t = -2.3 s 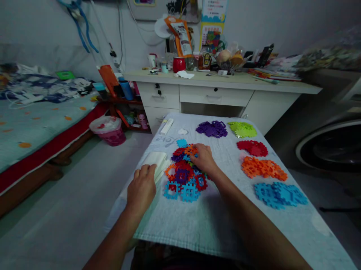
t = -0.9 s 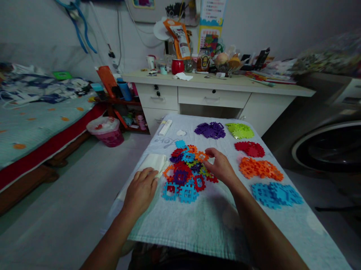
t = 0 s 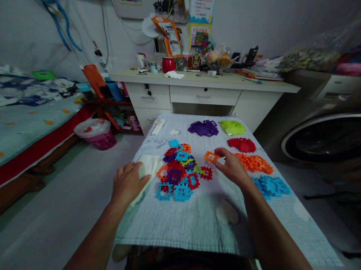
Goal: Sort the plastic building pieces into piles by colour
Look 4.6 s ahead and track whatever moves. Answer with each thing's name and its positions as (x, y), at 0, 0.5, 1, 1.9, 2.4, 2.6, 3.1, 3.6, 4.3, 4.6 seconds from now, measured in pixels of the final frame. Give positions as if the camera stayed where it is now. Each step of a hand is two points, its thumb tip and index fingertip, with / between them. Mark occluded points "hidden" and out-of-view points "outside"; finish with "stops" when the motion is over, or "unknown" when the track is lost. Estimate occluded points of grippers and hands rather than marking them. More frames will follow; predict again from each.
orange square building piece: (212, 157) (258, 158) (262, 161) hidden hidden hidden hidden hidden hidden hidden
red square building piece: (206, 173) (206, 173) (206, 173) (209, 172) (242, 141) (240, 139) (232, 141) hidden hidden hidden
lime green building piece: (197, 170) (197, 170) (197, 170) (197, 170) (197, 170) (197, 170) (197, 170) (198, 166) (214, 146) (229, 130)
folded white cloth: (147, 170) (148, 169) (149, 169) (151, 164) (136, 176) stops
left hand: (147, 174)/(141, 164) (148, 173)/(142, 160) (149, 172)/(143, 156) (154, 169)/(149, 158) (170, 152)/(170, 148) (174, 155)/(173, 150) (172, 155)/(173, 153) (173, 155)/(176, 152) (178, 155)/(180, 152) (179, 156)/(180, 152)
right hand: (214, 161)/(214, 153) (257, 160)/(259, 153) (260, 163)/(262, 158) (212, 176)/(207, 165) (240, 145)/(240, 140) (239, 143)/(239, 138) (231, 143)/(230, 139) (198, 172)/(195, 161) (213, 151)/(212, 144) (228, 132)/(228, 130)

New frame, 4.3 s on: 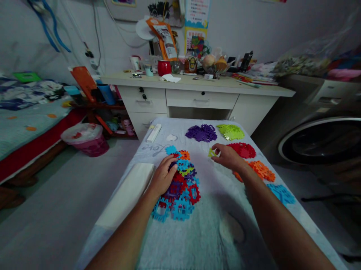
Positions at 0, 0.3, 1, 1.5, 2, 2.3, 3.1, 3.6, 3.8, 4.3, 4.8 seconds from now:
lime green building piece: (214, 153) (228, 135) (224, 128) hidden hidden hidden hidden hidden hidden hidden hidden
orange square building piece: (184, 155) (184, 155) (184, 155) (187, 154) (201, 153) (245, 157) hidden hidden hidden hidden hidden
blue square building piece: (183, 164) (183, 164) (183, 164) (183, 164) (183, 164) (183, 164) (183, 164) (183, 164) (184, 164) (192, 166) (268, 193)
right hand: (213, 158)/(212, 151) (227, 137)/(227, 135) (223, 129)/(222, 128) (189, 156)/(187, 153) (205, 152)/(204, 151) (247, 157)/(248, 157) (227, 165)/(225, 163) (191, 171)/(189, 162) (185, 169)/(184, 160) (194, 171)/(194, 162) (262, 195)/(256, 182)

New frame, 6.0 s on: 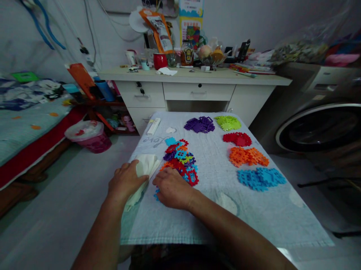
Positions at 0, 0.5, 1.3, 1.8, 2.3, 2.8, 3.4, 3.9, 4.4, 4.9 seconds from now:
folded white cloth: (144, 170) (141, 174) (134, 174) (134, 174) (137, 178) (146, 166) (148, 160) (134, 179) stops
blue square building piece: (182, 154) (182, 154) (182, 154) (182, 154) (182, 154) (181, 154) (183, 153) (221, 157) (277, 170) (278, 176)
left hand: (146, 175)/(137, 162) (140, 170)/(136, 158) (128, 162)/(133, 157) (130, 164)/(135, 157) (134, 168)/(136, 160) (147, 171)/(140, 160) (156, 162)/(152, 153) (175, 155)/(173, 151) stops
right hand: (158, 194)/(156, 188) (151, 201)/(148, 196) (115, 233)/(121, 218) (116, 234)/(119, 221) (176, 190)/(169, 184) (187, 161)/(185, 153) (184, 159)/(183, 147) (225, 162)/(222, 151) (278, 175)/(279, 163) (281, 181)/(280, 171)

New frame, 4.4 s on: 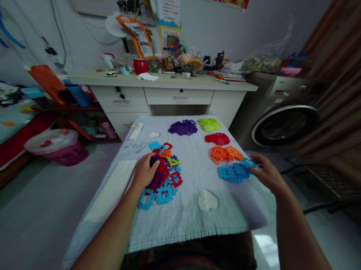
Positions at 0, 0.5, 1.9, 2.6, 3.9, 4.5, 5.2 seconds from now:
red square building piece: (167, 146) (167, 146) (168, 145) (173, 146) (209, 133) (217, 133) hidden
right hand: (249, 167)/(250, 157) (252, 172)/(251, 164) (171, 148)/(164, 143) (177, 144)/(176, 146) (209, 138)/(209, 131) (216, 141)/(215, 134) (203, 140)/(202, 131)

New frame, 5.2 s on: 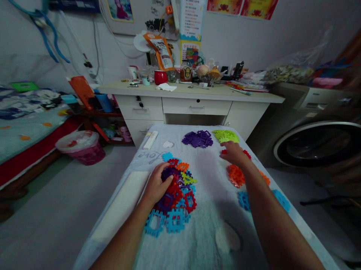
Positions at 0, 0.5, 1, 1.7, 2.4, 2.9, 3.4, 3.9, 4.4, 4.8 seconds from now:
orange building piece: (183, 167) (181, 166) (187, 165) (184, 169) (192, 161) (193, 162) (237, 164) (249, 171) hidden hidden
lime green triangular building piece: (188, 178) (188, 178) (188, 178) (188, 178) (188, 178) (188, 178) (188, 178) (188, 178) (201, 175) (202, 164)
left hand: (171, 175)/(170, 165) (172, 177)/(173, 167) (176, 186)/(172, 169) (183, 205)/(175, 176) (174, 157)/(173, 155) (173, 157)/(174, 157) (176, 161)/(175, 158) (175, 159)/(174, 157) (173, 156)/(173, 155) (171, 155)/(171, 153)
right hand: (221, 156)/(220, 146) (184, 167)/(183, 164) (192, 164)/(189, 158) (192, 167)/(187, 165) (197, 157)/(195, 156) (193, 165)/(195, 156) (238, 167)/(231, 156) (248, 174)/(241, 162) (203, 178)/(196, 166) (203, 167)/(201, 168)

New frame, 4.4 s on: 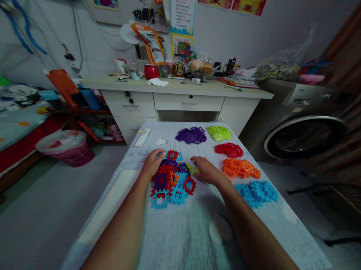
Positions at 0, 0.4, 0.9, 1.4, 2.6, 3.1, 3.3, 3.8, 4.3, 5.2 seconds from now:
lime green triangular building piece: (192, 170) (192, 158) (193, 157) (201, 143) hidden hidden hidden hidden hidden hidden
small blue building piece: hidden hidden hidden (179, 155) (179, 155) (179, 155) (179, 155) (179, 155) (179, 155) (182, 146)
left hand: (165, 153)/(166, 152) (164, 152)/(164, 150) (159, 147)/(164, 147) (168, 153)/(168, 150) (170, 156)/(171, 153) (170, 156)/(171, 154) (170, 155)/(171, 153) (164, 150)/(166, 149) (165, 150)/(167, 149) (168, 155)/(170, 152)
right hand: (197, 174)/(190, 162) (196, 162)/(194, 164) (200, 162)/(201, 154) (207, 152)/(206, 149) (195, 129)/(199, 128) (191, 131)/(194, 123) (191, 132)/(198, 123) (189, 140)/(194, 131) (181, 151)/(178, 148) (184, 145)/(185, 142)

